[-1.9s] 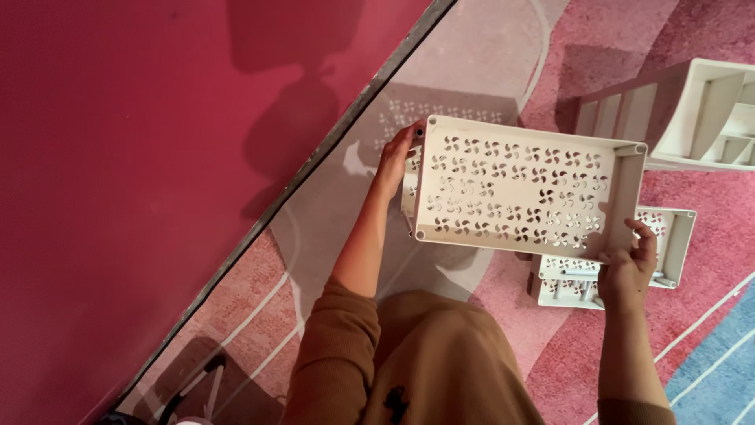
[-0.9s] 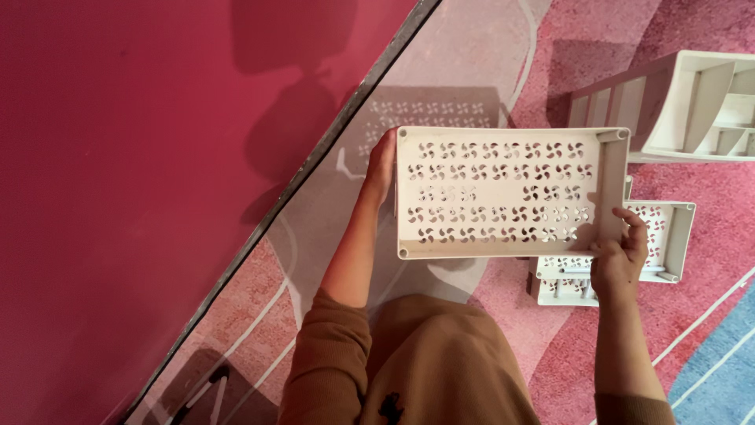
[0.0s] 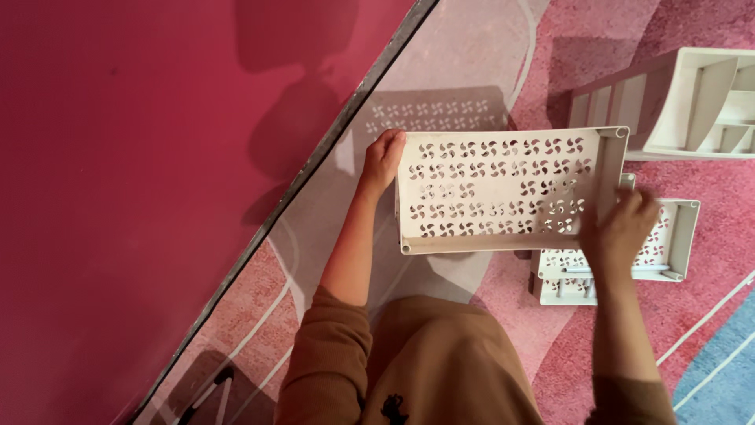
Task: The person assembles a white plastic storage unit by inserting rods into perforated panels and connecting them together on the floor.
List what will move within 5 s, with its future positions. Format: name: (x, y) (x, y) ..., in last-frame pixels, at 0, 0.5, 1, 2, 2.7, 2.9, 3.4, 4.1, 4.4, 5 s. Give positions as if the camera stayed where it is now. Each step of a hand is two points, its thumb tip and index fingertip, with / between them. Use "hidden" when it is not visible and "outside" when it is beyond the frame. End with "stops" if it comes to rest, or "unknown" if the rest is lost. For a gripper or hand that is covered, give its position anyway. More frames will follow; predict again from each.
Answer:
white perforated plastic tray: (510, 190) (506, 195) (501, 196) (499, 197) (497, 201) (495, 208) (487, 206) (474, 200) (474, 201) (475, 195)
left hand: (402, 137)/(407, 140) (392, 137)/(405, 143) (382, 130)/(411, 136) (393, 229)/(403, 230) (392, 229)/(404, 230) (397, 229)/(403, 231) (390, 166)/(377, 127) (387, 166)/(368, 129) (386, 157)/(367, 131) (375, 213)/(370, 210)
right hand: (593, 199)/(621, 186) (378, 140)/(404, 148) (380, 127)/(408, 149) (385, 245)/(384, 236) (383, 253)/(391, 239) (380, 254)/(388, 243) (403, 134)/(421, 148) (384, 130)/(396, 148) (381, 129)/(395, 146) (383, 227)/(378, 185)

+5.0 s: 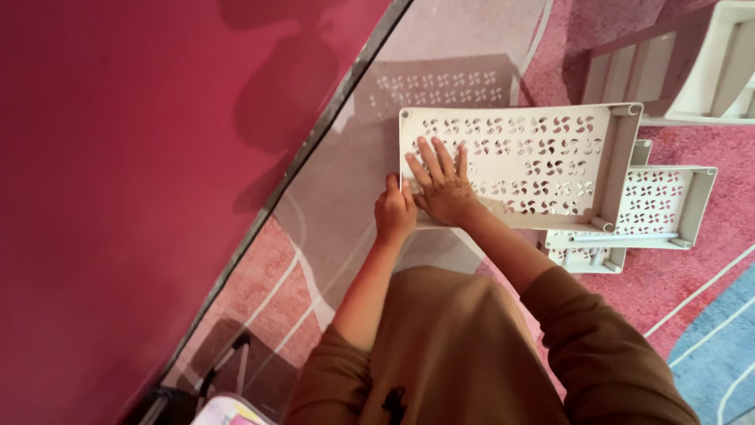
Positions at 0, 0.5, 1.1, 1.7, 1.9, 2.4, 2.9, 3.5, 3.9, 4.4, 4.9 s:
white perforated plastic tray: (514, 166) (505, 169) (508, 179) (535, 176) (557, 172) (582, 174) (572, 169) (550, 166) (558, 172) (540, 160) (535, 153)
left hand: (406, 184)/(400, 180) (396, 184)/(391, 179) (500, 166)/(492, 123) (569, 249)/(581, 240) (572, 244)/(585, 238) (596, 238)/(595, 233) (584, 236)/(591, 233) (565, 234)/(577, 229) (589, 242)/(591, 223) (583, 214)/(560, 224) (580, 216)/(555, 223)
right hand: (413, 198)/(410, 156) (426, 198)/(430, 162) (622, 228)/(616, 207) (548, 233)/(541, 227) (550, 224)/(545, 210) (542, 221)/(543, 209) (544, 226)/(547, 217) (539, 221)/(536, 213) (533, 226)/(532, 214) (532, 216)/(531, 214) (523, 222)/(522, 219)

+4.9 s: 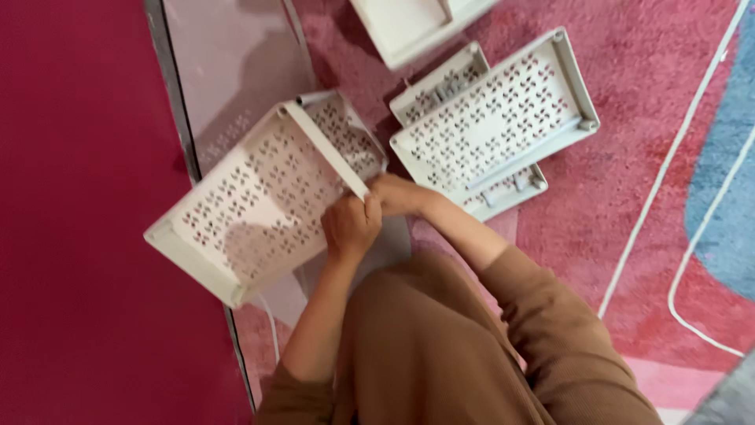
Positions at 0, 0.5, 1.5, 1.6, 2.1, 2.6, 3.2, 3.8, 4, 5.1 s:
white perforated plastic tray: (260, 203) (252, 218) (253, 246) (252, 242) (243, 223) (263, 227) (252, 214) (264, 216) (264, 221) (247, 225)
left hand: (369, 196)/(365, 212) (369, 202)/(365, 216) (299, 132)/(278, 134) (296, 130)/(287, 136) (280, 118)/(285, 135) (273, 118)/(281, 141) (259, 109)/(250, 112) (354, 210)/(349, 218) (353, 206)/(343, 216) (288, 159)/(259, 141)
right hand: (365, 215)/(368, 210) (364, 212)/(363, 207) (314, 129)/(307, 118) (321, 131)/(300, 104) (322, 128)/(298, 107) (321, 133)/(305, 121) (380, 186)/(347, 182) (363, 180)/(372, 180) (364, 194)/(362, 187) (277, 139)/(278, 133)

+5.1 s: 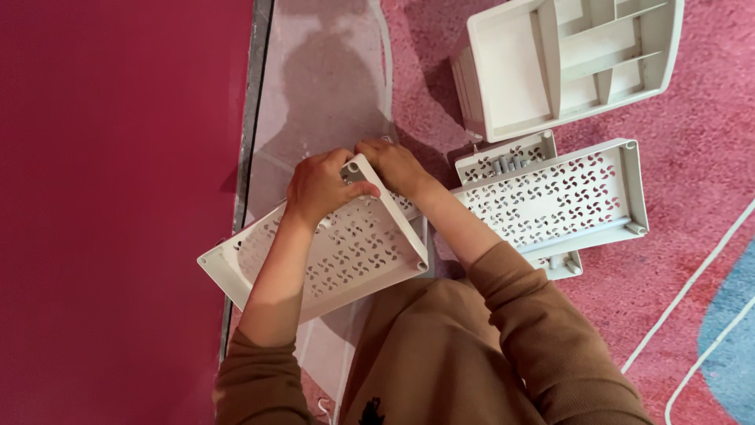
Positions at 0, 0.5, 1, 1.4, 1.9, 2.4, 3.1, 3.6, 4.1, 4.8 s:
white perforated plastic tray: (319, 248) (320, 249) (323, 252) (325, 255) (311, 250) (310, 253) (327, 274) (327, 285) (334, 250) (350, 238)
left hand: (380, 193)/(351, 164) (380, 195)/(357, 170) (382, 196)/(359, 163) (388, 205)/(342, 163) (406, 277)/(405, 268) (418, 274)/(411, 259) (370, 203)/(339, 190) (366, 210)/(340, 203) (325, 257)/(279, 246) (364, 273)/(297, 230)
right hand: (361, 164)/(363, 158) (369, 166)/(366, 157) (366, 167)/(363, 159) (410, 197)/(391, 174) (412, 253)/(403, 246) (414, 250)/(401, 238) (386, 194)/(398, 197) (381, 201)/(389, 200) (397, 179)/(407, 140) (399, 255)/(373, 191)

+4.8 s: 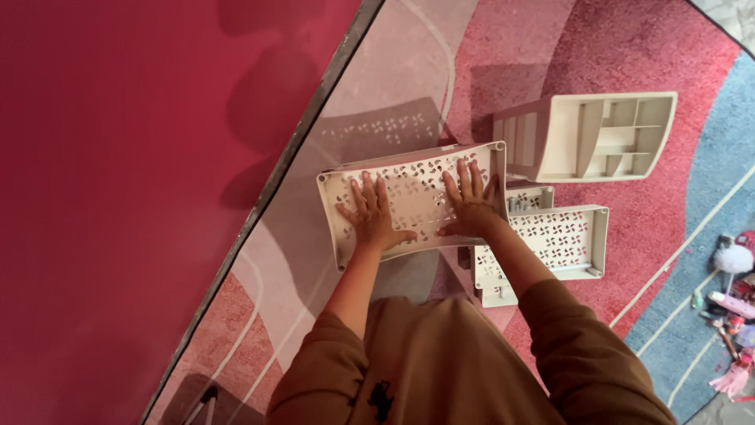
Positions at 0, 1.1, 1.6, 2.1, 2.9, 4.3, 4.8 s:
white perforated plastic tray: (415, 203) (402, 162) (402, 162) (402, 162) (439, 181) (437, 191) (437, 193)
white perforated plastic tray: (539, 244) (543, 241) (545, 229) (543, 232) (590, 263) stops
white hollow rod: (549, 269) (549, 269) (549, 269) (560, 270) (642, 244) (599, 261) (582, 267)
left hand: (415, 239)/(375, 178) (491, 271)/(484, 250) (475, 258)/(473, 248) (469, 249)/(467, 238) (468, 239)/(472, 238) (534, 239)/(533, 232) (532, 239)/(532, 232)
right hand: (441, 237)/(446, 173) (558, 276)/(560, 264) (552, 283)/(555, 270) (531, 270)/(526, 264) (676, 239)/(676, 223) (596, 260)/(596, 260) (558, 273)/(576, 278)

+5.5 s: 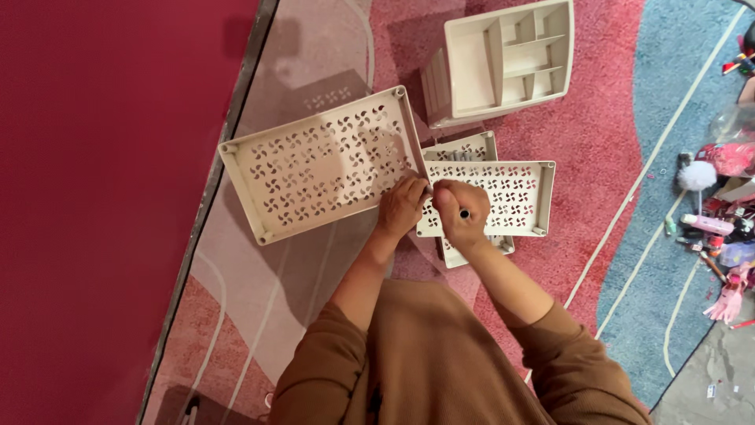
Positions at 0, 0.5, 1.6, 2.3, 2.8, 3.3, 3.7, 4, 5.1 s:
white perforated plastic tray: (324, 165) (323, 169) (317, 157) (313, 151) (324, 167) (336, 187) (338, 189) (338, 187) (342, 198)
white perforated plastic tray: (485, 198) (485, 198) (479, 189) (508, 149) stops
white hollow rod: (448, 202) (447, 204) (429, 214) (429, 214) (428, 247) (450, 287) stops
white hollow rod: hidden hidden hidden (452, 221) (471, 223) (509, 134) (482, 129) (465, 145) (469, 157)
left hand: (426, 195)/(425, 186) (424, 195)/(423, 187) (414, 201)/(413, 194) (423, 201)/(414, 195) (412, 229)/(410, 218) (441, 172)/(437, 132) (437, 152)/(441, 140) (435, 152)/(440, 140) (437, 153)/(441, 147)
right hand: (435, 191)/(435, 205) (441, 187)/(438, 208) (472, 234)/(469, 229) (450, 234)/(450, 236) (481, 235)/(483, 232) (453, 153)/(456, 148) (447, 147)/(454, 141) (442, 153)/(447, 149) (451, 148)/(460, 161)

